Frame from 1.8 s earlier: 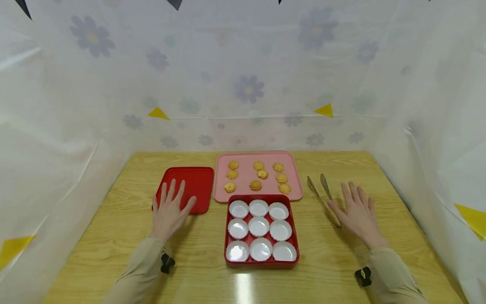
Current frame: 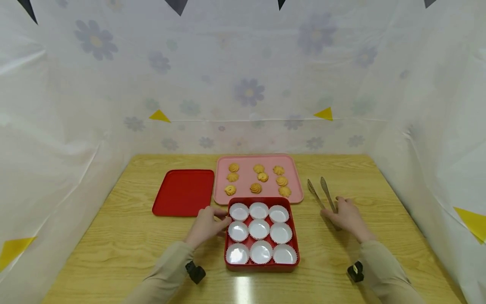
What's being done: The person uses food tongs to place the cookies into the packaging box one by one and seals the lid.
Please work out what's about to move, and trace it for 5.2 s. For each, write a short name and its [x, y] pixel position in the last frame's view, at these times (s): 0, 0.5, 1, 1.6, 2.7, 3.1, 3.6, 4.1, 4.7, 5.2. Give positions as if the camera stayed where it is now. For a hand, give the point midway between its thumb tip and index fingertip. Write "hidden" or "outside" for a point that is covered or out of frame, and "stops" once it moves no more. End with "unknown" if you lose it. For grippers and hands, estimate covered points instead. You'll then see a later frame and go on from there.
metal food tongs: [325, 201] [324, 200] [325, 200] [324, 196] [304, 196] [302, 196] stops
right hand: [332, 205] [326, 209] [328, 207] [330, 203] [310, 207] [308, 206] [305, 199] stops

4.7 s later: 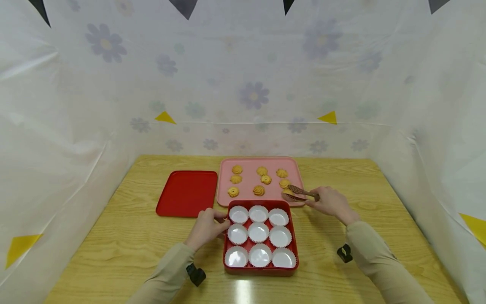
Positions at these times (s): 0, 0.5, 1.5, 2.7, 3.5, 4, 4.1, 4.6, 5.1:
metal food tongs: [304, 196] [304, 196] [293, 192] [261, 210] [257, 211] [257, 211] [258, 211] [268, 203] [288, 188]
golden butter cookie: [288, 192] [289, 192] [272, 186] [243, 212] [240, 213] [240, 218] stops
right hand: [309, 200] [310, 200] [298, 199] [268, 212] [264, 213] [265, 214] [266, 214] [275, 210] [294, 194]

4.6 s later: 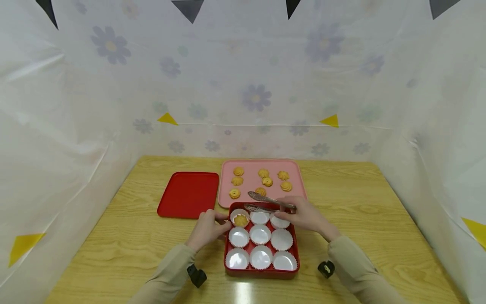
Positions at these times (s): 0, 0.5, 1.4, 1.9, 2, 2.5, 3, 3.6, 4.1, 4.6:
metal food tongs: [270, 205] [289, 190] [297, 188] stops
right hand: [277, 212] [296, 197] [305, 200] [304, 199] [304, 199] [304, 198] [304, 197] [304, 197] [303, 193] [297, 190]

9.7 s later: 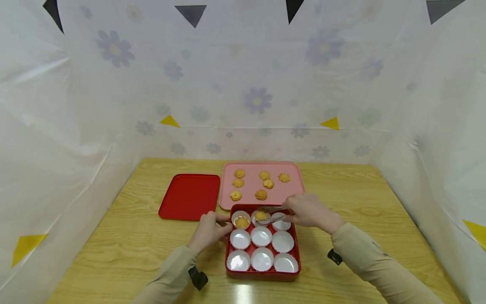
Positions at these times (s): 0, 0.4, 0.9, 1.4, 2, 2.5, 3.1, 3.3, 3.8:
metal food tongs: [275, 215] [275, 214] [277, 207] [291, 184] [298, 183] [296, 183] [296, 181] [296, 179] hidden
right hand: [288, 219] [290, 220] [285, 211] [297, 191] [303, 191] [303, 193] [303, 189] [302, 187] unknown

